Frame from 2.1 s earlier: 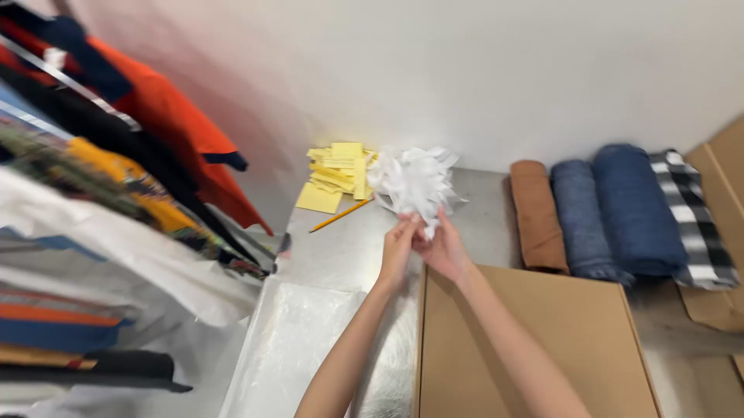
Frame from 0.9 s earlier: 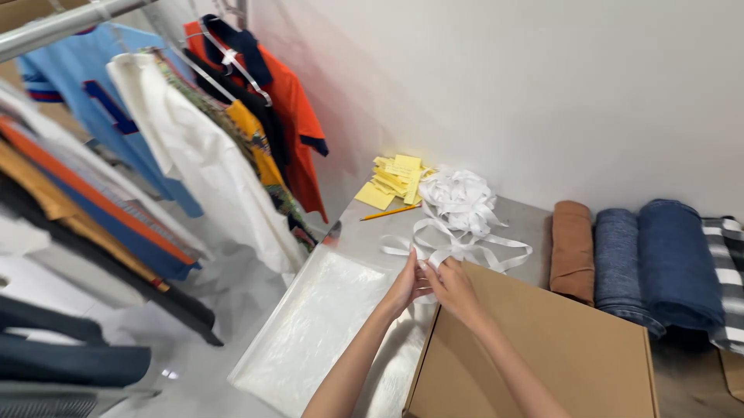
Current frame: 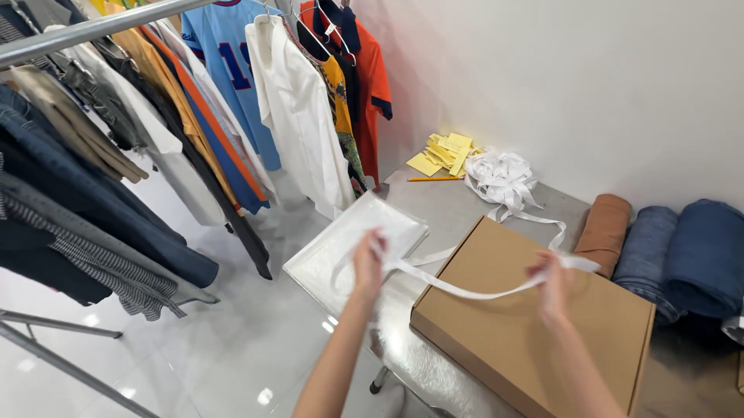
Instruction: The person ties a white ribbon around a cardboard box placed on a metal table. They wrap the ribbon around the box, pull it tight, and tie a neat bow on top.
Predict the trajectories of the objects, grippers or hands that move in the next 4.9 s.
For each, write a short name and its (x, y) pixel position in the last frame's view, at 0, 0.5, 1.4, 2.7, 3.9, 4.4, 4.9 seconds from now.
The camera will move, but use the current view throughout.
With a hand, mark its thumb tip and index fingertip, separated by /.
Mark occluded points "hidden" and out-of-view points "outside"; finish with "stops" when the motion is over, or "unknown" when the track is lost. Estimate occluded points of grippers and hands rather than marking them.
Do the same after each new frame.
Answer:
long white ribbon: (471, 295) (449, 266) (201, 349) (260, 354) (232, 391) (330, 370) outside
left hand: (370, 232)/(377, 233) (426, 286)/(429, 299) (113, 363)/(124, 371) (176, 361)/(178, 365) (253, 325)/(260, 323) (269, 326)/(275, 319) outside
right hand: (552, 254)/(540, 254) (421, 280)/(407, 272) (235, 314)/(222, 318) (309, 329)/(305, 326) outside outside/(387, 395) outside

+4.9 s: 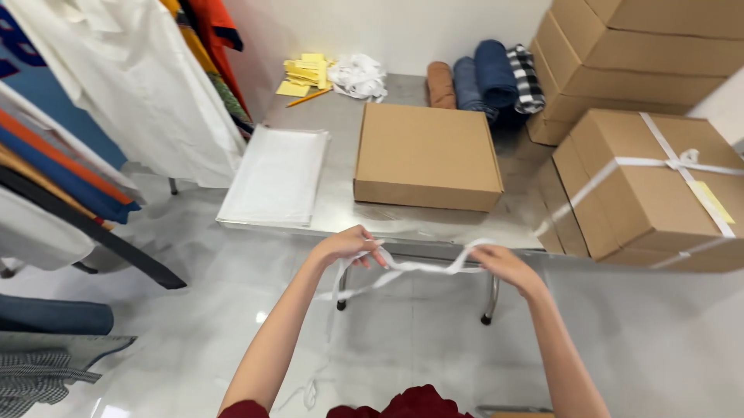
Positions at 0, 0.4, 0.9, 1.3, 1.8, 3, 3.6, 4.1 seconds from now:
long white ribbon: (421, 267) (414, 296) (452, 305) (480, 262) (471, 254) (472, 266) (465, 248) (463, 245)
left hand: (382, 244)/(375, 245) (442, 273)/(441, 269) (471, 280)/(476, 260) (432, 261)/(429, 270) (421, 233)/(415, 245) (385, 218)/(375, 236) (399, 220)/(394, 234) (387, 215)/(378, 234)
right hand: (466, 248)/(471, 250) (438, 283)/(429, 262) (468, 276)/(453, 274) (535, 259)/(538, 268) (526, 267)/(532, 289) (560, 259)/(560, 269) (538, 258)/(546, 271) (542, 255)/(556, 269)

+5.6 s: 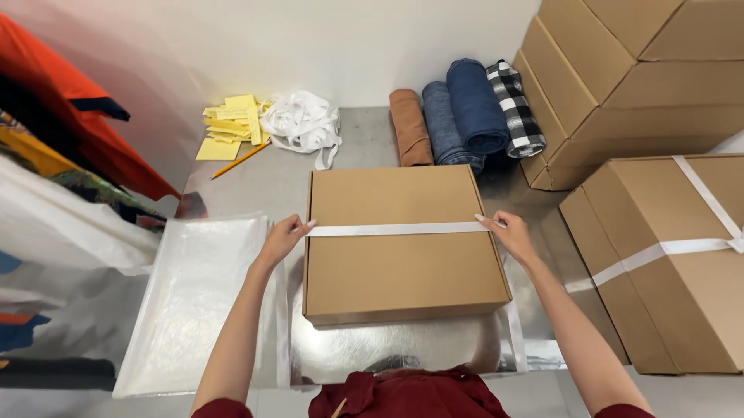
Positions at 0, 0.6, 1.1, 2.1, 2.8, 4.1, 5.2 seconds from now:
long white ribbon: (398, 229) (398, 225) (401, 229) (405, 215) (490, 230) (406, 201) (414, 196)
flat brown cardboard box: (402, 242) (401, 235) (404, 237) (411, 229) (414, 167) (425, 136) (425, 136)
left hand: (312, 225)/(300, 236) (312, 218)/(302, 236) (312, 230)/(306, 240) (318, 235)/(317, 251) (304, 213)/(309, 215) (398, 184)/(403, 179) (417, 179)/(412, 182)
right hand: (480, 217)/(493, 228) (489, 211)/(489, 225) (493, 216)/(490, 226) (492, 221)/(486, 222) (498, 192)/(494, 192) (434, 181)/(428, 182) (405, 176)/(409, 185)

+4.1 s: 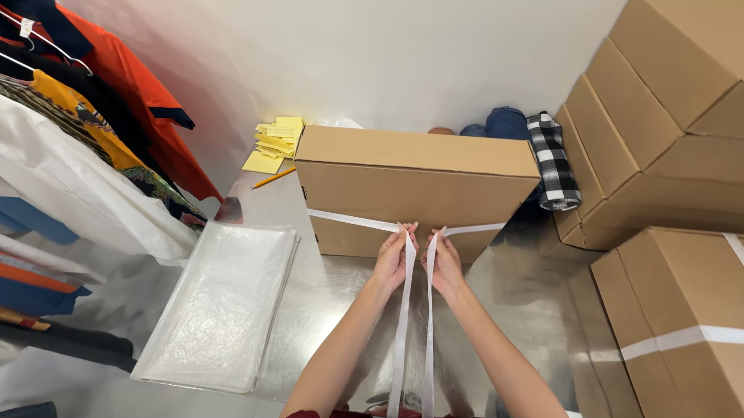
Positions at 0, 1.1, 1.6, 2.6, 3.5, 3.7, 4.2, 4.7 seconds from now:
long white ribbon: (409, 246) (416, 244) (416, 244) (413, 247) (413, 240) (416, 238) (412, 233) (415, 230)
left hand: (403, 228)/(409, 224) (420, 228)/(416, 230) (420, 232)/(423, 234) (416, 237)/(418, 234) (418, 232)/(411, 234) (415, 228)/(408, 228) (415, 230)/(409, 235) (420, 228)/(406, 234)
right hand: (440, 231)/(434, 231) (410, 223)/(414, 232) (414, 226)/(417, 234) (414, 232)/(414, 236) (430, 260)/(433, 266) (459, 285)/(466, 286) (410, 239)/(415, 235) (418, 228)/(420, 235)

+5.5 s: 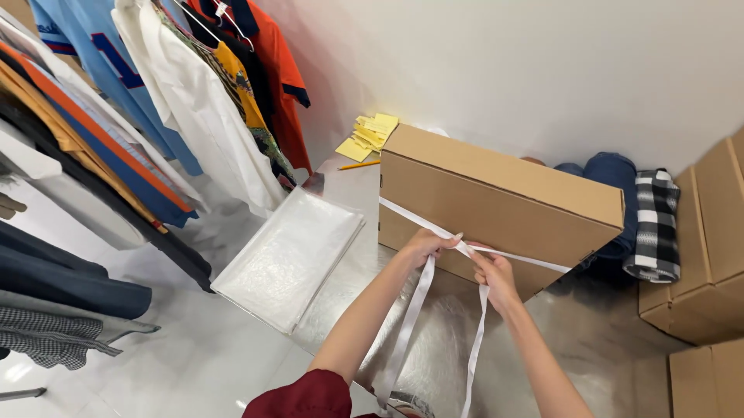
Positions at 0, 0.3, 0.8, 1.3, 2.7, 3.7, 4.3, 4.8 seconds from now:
left hand: (463, 239)/(445, 241) (462, 239)/(444, 241) (460, 244)/(449, 238) (462, 243)/(446, 240) (464, 245)/(447, 244) (459, 247)/(440, 244) (429, 250)/(435, 250) (455, 248)/(462, 242)
right hand: (467, 249)/(469, 245) (474, 245)/(474, 247) (483, 256)/(467, 247) (472, 254)/(468, 245) (473, 256)/(475, 255) (469, 256)/(472, 255) stops

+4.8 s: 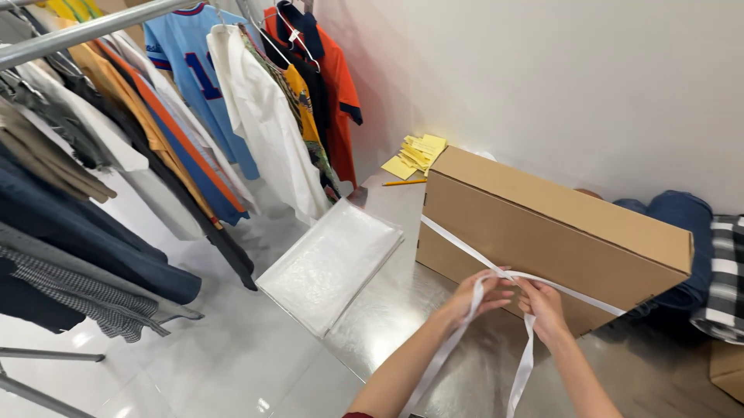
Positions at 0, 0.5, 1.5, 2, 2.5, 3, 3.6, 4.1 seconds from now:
long white ribbon: (500, 273) (507, 277) (508, 277) (512, 275) (516, 279) (512, 276) (523, 280) (514, 274)
left hand: (499, 273)/(506, 268) (496, 283)/(497, 276) (493, 282)/(496, 275) (494, 272)/(497, 275) (498, 283)/(502, 288) (498, 273)/(500, 274) (506, 276)/(509, 277) (491, 274)/(505, 270)
right hand: (510, 277)/(513, 279) (514, 280)/(518, 282) (511, 278)/(514, 277) (513, 279)/(511, 281) (523, 281)/(525, 279) (522, 282)/(530, 286) (507, 286)/(500, 282) (507, 280)/(508, 273)

